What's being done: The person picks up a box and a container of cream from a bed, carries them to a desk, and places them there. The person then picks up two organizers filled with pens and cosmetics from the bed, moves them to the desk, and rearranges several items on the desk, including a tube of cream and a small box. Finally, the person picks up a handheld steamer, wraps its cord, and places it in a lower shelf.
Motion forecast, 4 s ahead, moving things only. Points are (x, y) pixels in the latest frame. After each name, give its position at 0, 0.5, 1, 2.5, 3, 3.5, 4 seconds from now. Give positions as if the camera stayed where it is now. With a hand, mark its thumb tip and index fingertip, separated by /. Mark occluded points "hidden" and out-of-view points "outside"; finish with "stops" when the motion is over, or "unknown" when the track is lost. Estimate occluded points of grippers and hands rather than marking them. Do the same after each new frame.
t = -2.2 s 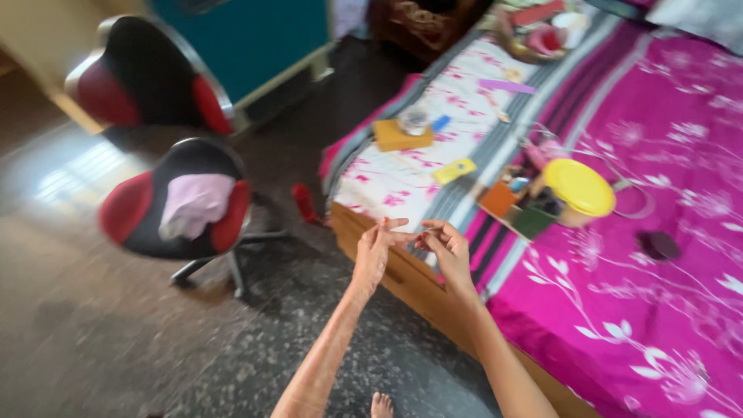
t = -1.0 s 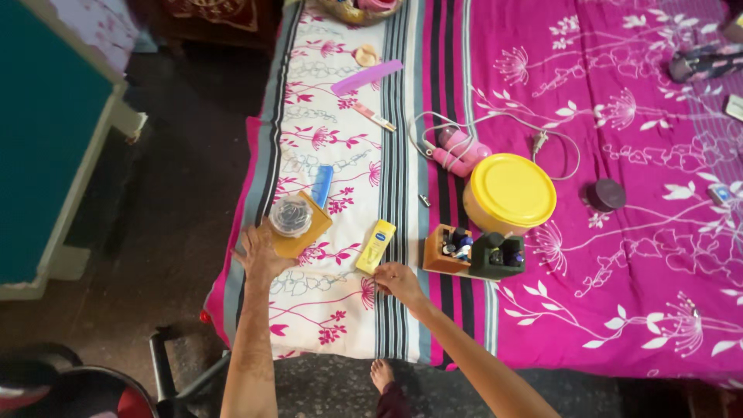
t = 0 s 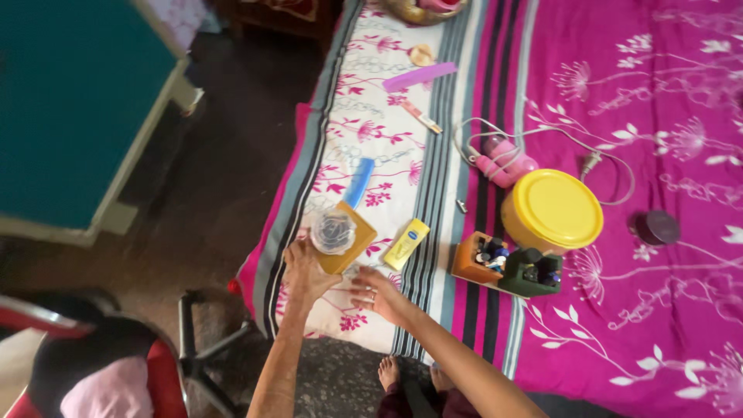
flat mustard-yellow box: (341, 240) (351, 279) outside hidden hidden hidden outside
small round clear container: (332, 231) (342, 264) (251, 416) hidden hidden hidden hidden
left hand: (338, 277)/(308, 233) (357, 325)/(301, 277) outside outside unknown
right hand: (364, 275)/(358, 269) (375, 272)/(358, 269) (296, 396)/(272, 397) unknown

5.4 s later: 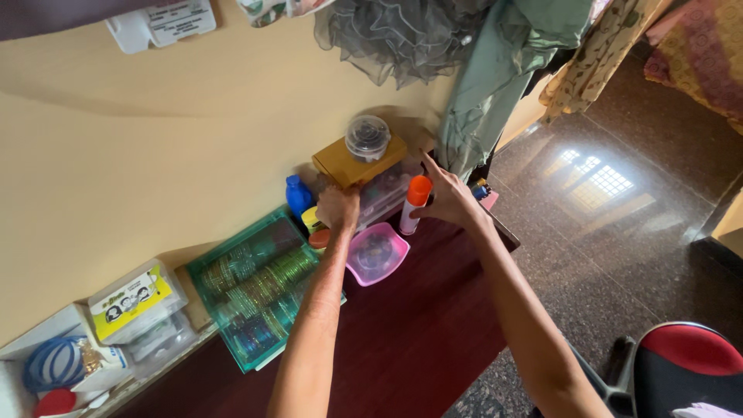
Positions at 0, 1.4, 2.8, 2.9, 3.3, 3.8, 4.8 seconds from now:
left hand: (362, 179)/(326, 177) (501, 375)/(507, 357) outside outside outside outside outside
right hand: (413, 218)/(423, 147) outside/(530, 400) unknown

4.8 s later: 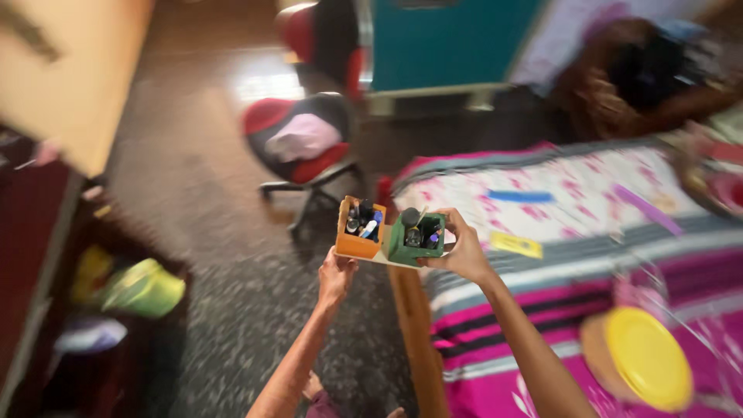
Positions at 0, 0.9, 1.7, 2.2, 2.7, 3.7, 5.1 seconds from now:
orange and green pen organizer: (389, 235) outside outside outside outside outside outside
left hand: (354, 258)/(350, 250) outside outside outside outside outside outside
right hand: (419, 261)/(428, 216) outside outside outside outside outside outside

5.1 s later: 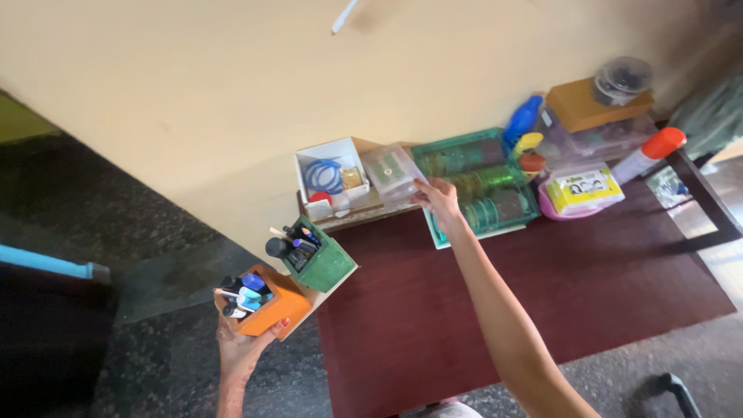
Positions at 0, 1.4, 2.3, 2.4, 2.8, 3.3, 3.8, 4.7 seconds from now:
orange and green pen organizer: (288, 282) (276, 275) (231, 301) (230, 292) (300, 204) (362, 170) (343, 167) (339, 165)
clear box with green capsules: (395, 174) (551, 260) stops
open white box with blue bangles: (331, 178) (331, 178) (336, 180) (345, 182) (424, 227) (431, 252) (422, 231) (429, 172)
left hand: (283, 321)/(254, 296) (272, 317)/(237, 291) (234, 343)/(199, 320) (235, 334)/(198, 310) (293, 238)/(262, 205) (345, 197)/(326, 155) (324, 193)/(306, 153) (316, 200)/(295, 166)
right hand: (417, 183)/(417, 182) (590, 270)/(588, 268) (369, 177)/(368, 183) (379, 178)/(379, 186) (462, 230)/(462, 230) (469, 258)/(471, 264) (460, 236)/(464, 239) (462, 181)/(461, 182)

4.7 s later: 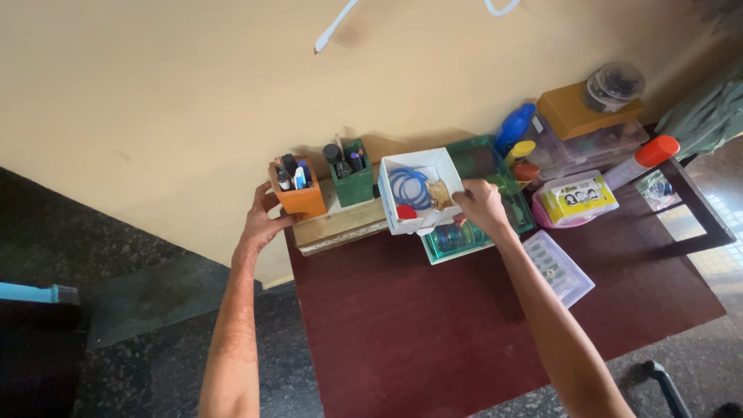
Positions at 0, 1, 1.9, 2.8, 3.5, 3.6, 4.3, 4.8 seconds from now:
clear box with green capsules: (557, 268) (557, 268) (557, 268) (539, 264) (444, 199) (434, 194) (390, 249) (333, 262)
open white box with blue bangles: (421, 189) (391, 259) (401, 258) (400, 272) stops
left hand: (300, 219)/(276, 182) (328, 250)/(308, 238) (380, 269)/(380, 262) (342, 257)/(334, 245) (312, 271)/(307, 258) (308, 276)/(302, 264) (358, 266)/(356, 254) (304, 285)/(308, 274)
right hand: (455, 196)/(454, 197) (431, 252)/(432, 260) (435, 269)/(439, 256) (536, 291)/(560, 241) (464, 221)/(435, 171) (453, 217)/(425, 170) (411, 275)/(379, 228) (408, 266)/(393, 200)

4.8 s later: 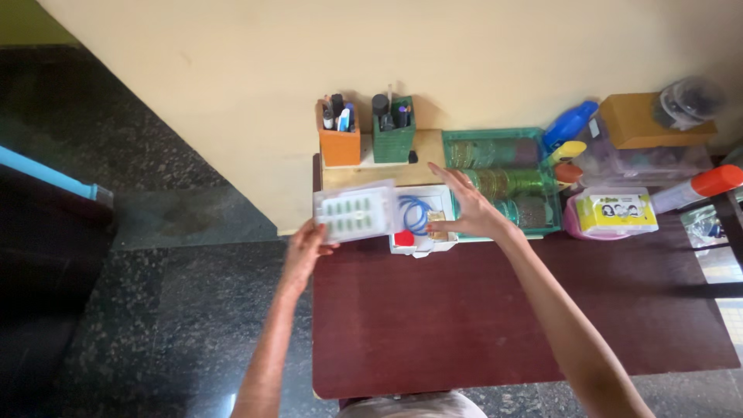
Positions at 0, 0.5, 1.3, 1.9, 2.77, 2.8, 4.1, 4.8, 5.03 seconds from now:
clear box with green capsules: (355, 212) (347, 225) (354, 222) (354, 222) (365, 223) (365, 223) hidden hidden hidden
left hand: (323, 227)/(328, 219) (318, 235)/(317, 226) (344, 242)/(324, 224) (346, 250)/(321, 223) (496, 255)/(481, 223) (508, 255)/(491, 223) outside outside outside
right hand: (427, 231)/(430, 164) (435, 229)/(436, 205) (440, 255)/(437, 247) (438, 257)/(433, 251) (484, 253)/(501, 227) (480, 254)/(499, 227) outside outside outside

